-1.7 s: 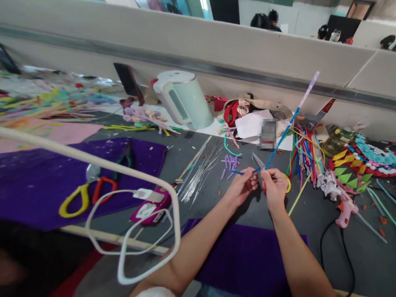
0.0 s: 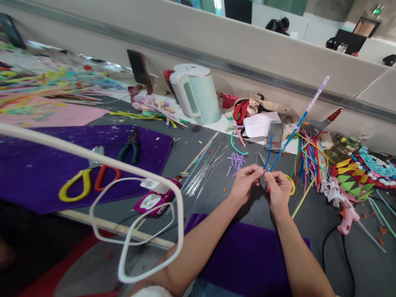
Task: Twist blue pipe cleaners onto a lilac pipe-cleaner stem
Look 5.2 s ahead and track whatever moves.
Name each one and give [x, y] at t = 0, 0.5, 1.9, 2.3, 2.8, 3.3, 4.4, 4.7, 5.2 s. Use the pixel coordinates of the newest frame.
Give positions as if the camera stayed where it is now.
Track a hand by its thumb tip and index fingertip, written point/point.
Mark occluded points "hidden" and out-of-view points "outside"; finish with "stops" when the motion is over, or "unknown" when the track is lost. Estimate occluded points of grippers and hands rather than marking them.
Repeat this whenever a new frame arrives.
blue and lilac pipe-cleaner stem: [295, 132] [291, 134] [287, 134] [262, 126] [202, 152] [196, 167] [211, 153] [196, 173] [278, 124]
left hand: [264, 171]/[263, 175] [265, 173]/[264, 172] [265, 172]/[263, 172] [265, 172]/[263, 160] [264, 169]/[256, 161] [259, 169]/[261, 172] [259, 170]/[264, 168] [264, 173]/[262, 173] [265, 172]/[263, 175]
right hand: [268, 174]/[267, 179] [268, 173]/[269, 179] [268, 173]/[267, 178] [267, 177]/[265, 180] [260, 181]/[257, 182] [263, 179]/[260, 180] [269, 177]/[266, 178] [268, 178]/[264, 178] [269, 175]/[268, 179]

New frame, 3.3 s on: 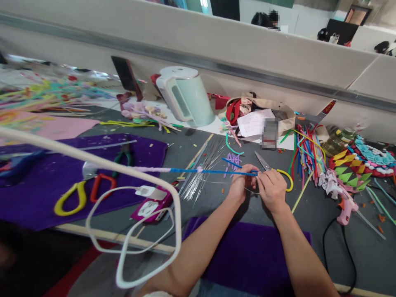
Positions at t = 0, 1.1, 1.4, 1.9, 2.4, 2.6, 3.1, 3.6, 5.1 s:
blue and lilac pipe-cleaner stem: [189, 171] [203, 155] [190, 177] [269, 121] [275, 140] [272, 140] [282, 133] [278, 137] [273, 133]
left hand: [254, 168]/[257, 170] [254, 169]/[259, 166] [259, 171]/[258, 171] [260, 171]/[258, 173] [261, 173]/[261, 175] [262, 174]/[259, 175] [261, 171]/[260, 173] [261, 171]/[260, 166] [259, 170]/[257, 160]
right hand: [259, 178]/[256, 178] [264, 175]/[261, 176] [263, 176]/[259, 176] [264, 173]/[264, 177] [265, 171]/[267, 178] [264, 172]/[266, 179] [265, 171]/[266, 176] [265, 170]/[266, 176] [265, 170]/[264, 167]

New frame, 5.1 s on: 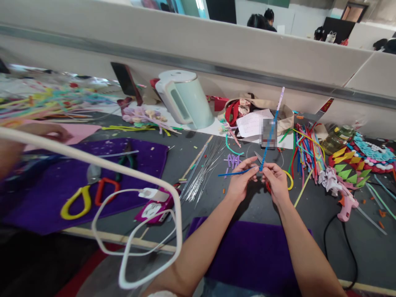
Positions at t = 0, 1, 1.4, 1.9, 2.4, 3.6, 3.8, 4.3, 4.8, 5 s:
blue and lilac pipe-cleaner stem: [272, 132] [257, 125] [191, 177] [211, 145] [282, 129] [277, 135] [277, 132] [236, 129] [206, 147] [195, 158]
left hand: [259, 169]/[256, 159] [260, 168]/[261, 171] [258, 167]/[257, 171] [257, 167]/[257, 170] [257, 167]/[258, 167] [259, 170]/[257, 167] [259, 170]/[257, 168] [261, 174]/[260, 167] [257, 167]/[255, 171] [257, 166]/[254, 173]
right hand: [264, 169]/[264, 167] [268, 171]/[265, 172] [261, 177]/[255, 174] [261, 177]/[257, 176] [263, 171]/[262, 174] [263, 170]/[263, 173] [263, 170]/[262, 173] [262, 176]/[259, 177] [258, 178]/[255, 179] [256, 179]/[253, 180]

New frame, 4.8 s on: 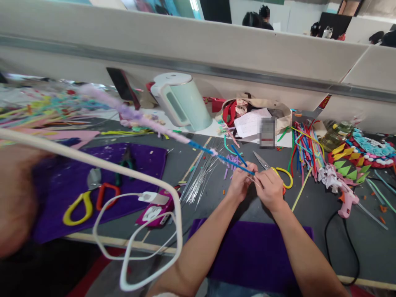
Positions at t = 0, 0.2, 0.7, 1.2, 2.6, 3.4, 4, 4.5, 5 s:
blue and lilac pipe-cleaner stem: [203, 148] [192, 160] [187, 171] [189, 182] [279, 124] [284, 120] [227, 133] [204, 149] [278, 123]
right hand: [257, 178]/[253, 179] [255, 179]/[252, 180] [258, 178]/[254, 177] [259, 177]/[256, 177] [264, 169]/[264, 172] [263, 171]/[263, 175] [261, 175]/[257, 176] [259, 176]/[255, 177] [261, 171]/[260, 174]

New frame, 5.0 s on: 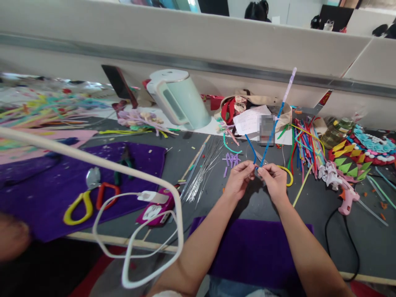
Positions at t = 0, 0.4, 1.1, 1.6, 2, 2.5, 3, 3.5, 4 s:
blue and lilac pipe-cleaner stem: [277, 120] [276, 118] [278, 117] [277, 115] [272, 114] [277, 115] [244, 122] [183, 170] [184, 177]
right hand: [260, 169]/[260, 172] [261, 169]/[260, 172] [262, 169]/[261, 172] [261, 169]/[260, 172] [261, 169]/[260, 172] [261, 168]/[261, 171] [261, 172]/[259, 174] [256, 176]/[254, 176] [258, 175]/[255, 176]

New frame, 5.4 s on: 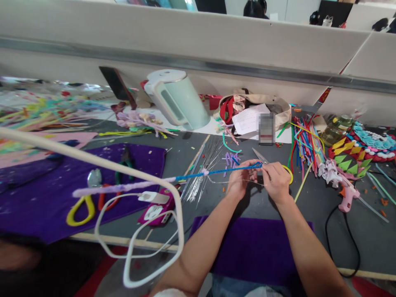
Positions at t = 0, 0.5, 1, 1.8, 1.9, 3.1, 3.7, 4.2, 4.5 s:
blue and lilac pipe-cleaner stem: [194, 175] [214, 140] [187, 175] [275, 111] [281, 114] [261, 115] [197, 153] [192, 156] [194, 154]
left hand: [252, 165]/[259, 162] [250, 164]/[256, 162] [252, 165]/[255, 166] [256, 166]/[257, 166] [257, 167]/[257, 167] [255, 165]/[254, 167] stops

